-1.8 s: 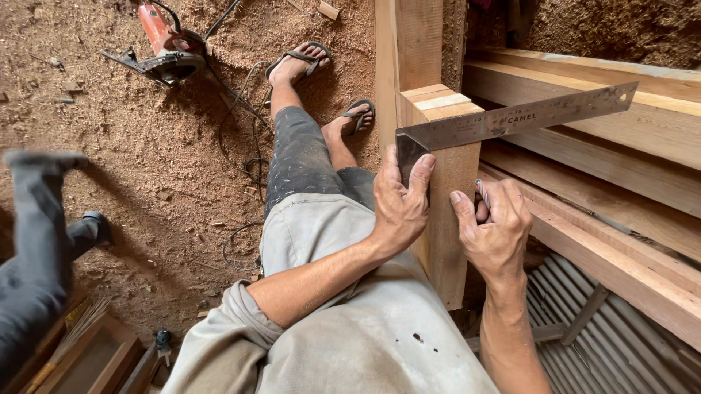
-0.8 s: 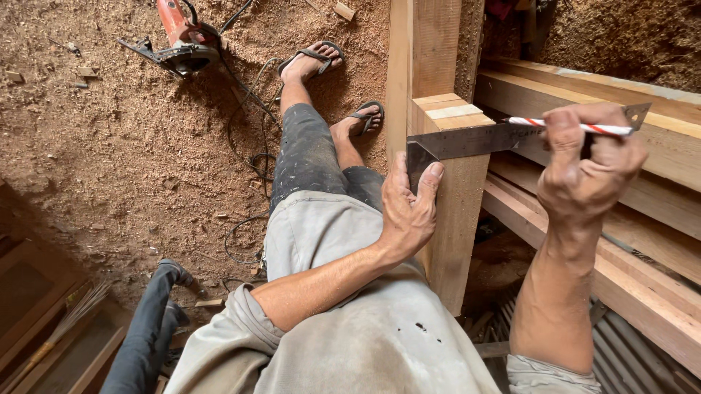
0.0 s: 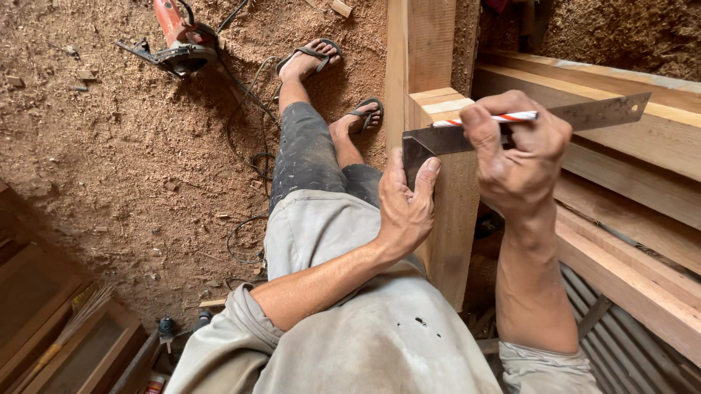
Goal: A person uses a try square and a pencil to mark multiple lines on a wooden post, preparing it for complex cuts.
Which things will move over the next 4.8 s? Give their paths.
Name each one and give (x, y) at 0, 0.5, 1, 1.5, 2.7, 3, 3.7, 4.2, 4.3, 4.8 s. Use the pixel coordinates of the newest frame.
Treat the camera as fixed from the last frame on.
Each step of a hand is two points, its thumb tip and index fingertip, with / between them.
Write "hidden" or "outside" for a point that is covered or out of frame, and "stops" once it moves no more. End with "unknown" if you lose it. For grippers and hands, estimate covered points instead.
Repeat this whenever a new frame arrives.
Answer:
steel try square: (460, 138) (494, 131) (494, 129) (534, 202) outside (419, 374) (460, 337) (439, 291) (449, 298) (467, 308)
red and white striped pencil: (484, 119) (613, 135) (489, 189) (464, 246) outside (391, 382) (448, 339) (433, 324) (435, 325) (427, 325)
left hand: (430, 160)/(422, 166) (430, 159)/(419, 170) (434, 158)/(416, 146) (468, 258)/(453, 239) (436, 274)/(481, 248) (430, 273)/(467, 247) (499, 303)/(484, 300) (459, 270)/(458, 261) (462, 281)/(470, 267) (484, 295)/(482, 269)
right hand: (467, 105)/(470, 123) (625, 119)/(600, 130) (475, 178)/(478, 187) (448, 241)/(468, 221) (392, 381)/(395, 385) (403, 365)/(396, 357) (472, 325)/(463, 313) (436, 305)/(434, 315) (436, 306)/(436, 318) (431, 301)/(431, 312)

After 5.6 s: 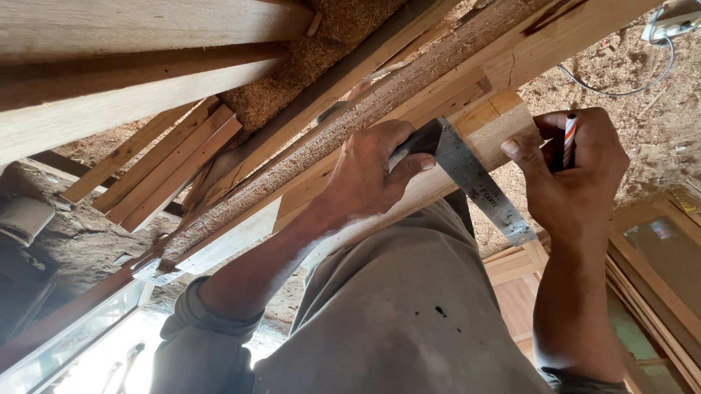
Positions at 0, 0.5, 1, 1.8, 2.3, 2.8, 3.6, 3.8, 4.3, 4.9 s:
steel try square: (467, 170) (470, 172) (471, 172) (469, 172) (460, 168) (452, 188) (466, 182) (464, 179) (457, 174) (502, 166)
red and white striped pencil: (568, 139) (566, 144) (564, 145) (521, 207) (501, 158) (573, 158) (557, 164) (517, 180) (561, 170) (619, 156)
left hand: (434, 156)/(395, 162) (435, 155)/(395, 162) (436, 155)/(403, 162) (437, 153)/(398, 161) (439, 156)/(404, 161) (419, 172)/(386, 170) (432, 166)/(395, 166) (433, 162)/(391, 167) (431, 159)/(394, 167) (472, 141)/(430, 146)
right hand: (515, 135)/(544, 128) (513, 136)/(539, 128) (512, 135)/(538, 127) (513, 202)/(515, 199) (476, 150)/(468, 149) (578, 160)/(553, 160) (561, 161)/(549, 148) (511, 184)/(507, 170) (487, 174)/(483, 178) (640, 160)/(606, 149)

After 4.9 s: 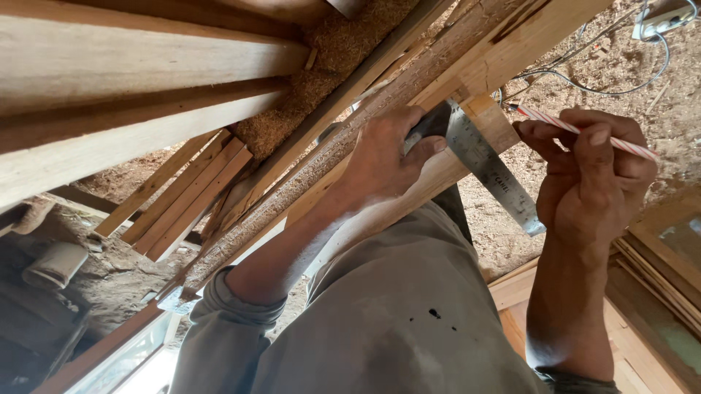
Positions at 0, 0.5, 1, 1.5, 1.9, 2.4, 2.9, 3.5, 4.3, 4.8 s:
steel try square: (478, 155) (490, 149) (490, 146) (489, 146) (482, 146) (450, 156) (240, 279) (310, 213) (333, 250) (340, 245)
red and white striped pencil: (580, 132) (584, 132) (552, 142) (562, 186) (524, 104) outside (529, 163) (313, 163) (310, 192) (326, 195)
left hand: (446, 136)/(411, 146) (454, 132)/(413, 141) (455, 129)/(419, 140) (454, 128)/(413, 140) (450, 129)/(418, 139) (398, 150)/(404, 125) (268, 368)/(269, 304) (444, 224)/(386, 216) (365, 257)/(337, 251) (367, 246)/(341, 251)
right hand: (598, 133)/(569, 128) (601, 134)/(556, 155) (554, 140)/(539, 126) (554, 172)/(544, 174) (493, 92)/(490, 103) outside (483, 182)/(472, 179) (316, 186)/(342, 169) (321, 218)/(315, 186) (345, 220)/(345, 197)

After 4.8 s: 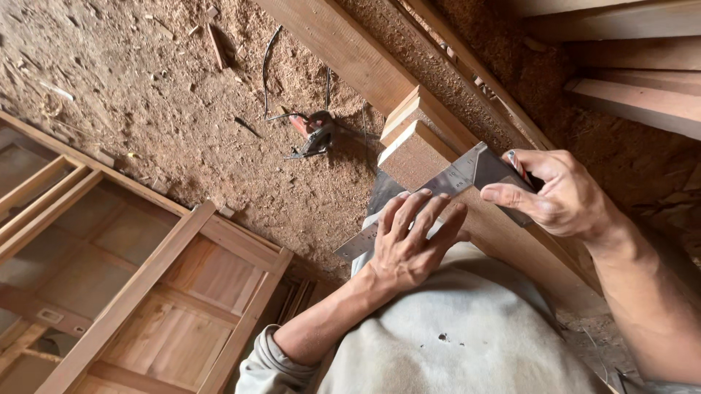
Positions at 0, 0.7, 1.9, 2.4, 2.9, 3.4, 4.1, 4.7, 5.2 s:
steel try square: (438, 186) (426, 180) (409, 200) (413, 197) (422, 190) (444, 189) (429, 188) (427, 189) (424, 194)
red and white striped pencil: (519, 167) (510, 159) (432, 200) (450, 167) (561, 109) (535, 170) (520, 164) (523, 164) (608, 159)
left hand: (471, 235)/(465, 210) (474, 236)/(468, 209) (463, 238)/(474, 208) (472, 231)/(483, 200) (469, 230)/(479, 200) (477, 236)/(467, 212) (485, 241)/(472, 214) (459, 240)/(470, 214) (463, 230)/(462, 226)
right hand: (484, 194)/(523, 194) (472, 183)/(504, 188) (408, 206)/(416, 202) (430, 167)/(434, 171) (532, 95)/(540, 108) (498, 193)/(530, 202) (481, 185)/(527, 189) (484, 187)/(506, 190) (620, 168)/(583, 141)

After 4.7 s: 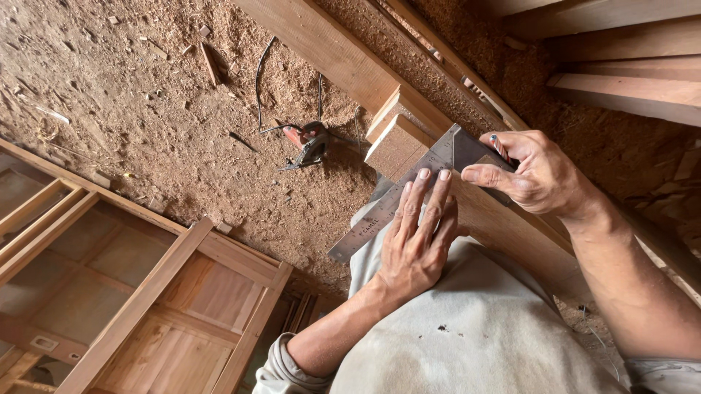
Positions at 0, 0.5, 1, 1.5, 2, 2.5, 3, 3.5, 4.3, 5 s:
steel try square: (411, 178) (408, 183) (399, 196) (401, 191) (413, 182) (429, 141) (343, 202) (297, 178) (580, 302) (411, 301)
red and white striped pencil: (501, 149) (569, 124) (435, 153) (433, 145) (484, 125) (536, 106) (564, 233) (668, 318) outside outside
short wooden post: (480, 216) (480, 216) (480, 216) (480, 216) (480, 216) (480, 216) (480, 216) (506, 219) outside outside
left hand: (444, 224)/(454, 200) (447, 216)/(447, 213) (452, 221)/(456, 201) (453, 219)/(456, 193) (453, 220)/(458, 196) (451, 243)/(446, 233) (410, 219)/(403, 196) (353, 162)/(337, 139) (625, 290)/(590, 260) (493, 280)/(470, 262)
right hand: (465, 173)/(487, 176) (578, 127)/(548, 113) (411, 157)/(424, 158) (407, 151)/(423, 153) (462, 132)/(481, 134) (489, 113)/(500, 128) (509, 216)/(492, 202) (487, 219)/(496, 181) (695, 332)/outside (691, 336)/outside

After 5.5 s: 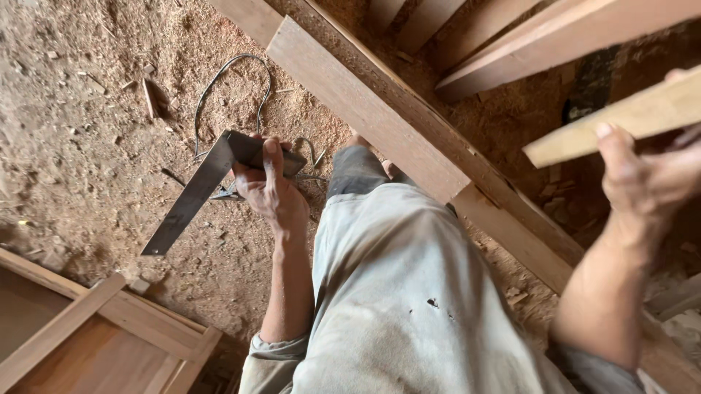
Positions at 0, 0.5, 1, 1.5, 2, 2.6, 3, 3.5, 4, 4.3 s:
steel try square: (208, 175) (168, 143) (150, 81) (262, 65) (336, 54) (329, 55) (328, 52) (327, 47) (324, 57) (319, 68)
red and white striped pencil: (565, 179) (510, 3) (468, 33) (392, 80) (391, 96) (390, 95) (384, 94) (313, 27) (295, 32) (274, 47)
short wooden post: (646, 113) outside (407, 2) stops
left hand: (268, 145)/(256, 140) (224, 110)/(216, 111) (233, 117)/(209, 99) (256, 125)/(250, 117) (323, 106)/(327, 111) (322, 103)/(324, 112) (318, 103)/(323, 111) stops
right hand: (605, 104)/(669, 60) outside (440, 32)/(452, 34) (371, 93)/(382, 85) (373, 114)/(377, 90) (368, 116)/(375, 91) (368, 111)/(371, 89) (297, 25)/(312, 35) (276, 34)/(298, 41) (260, 46)/(279, 56)

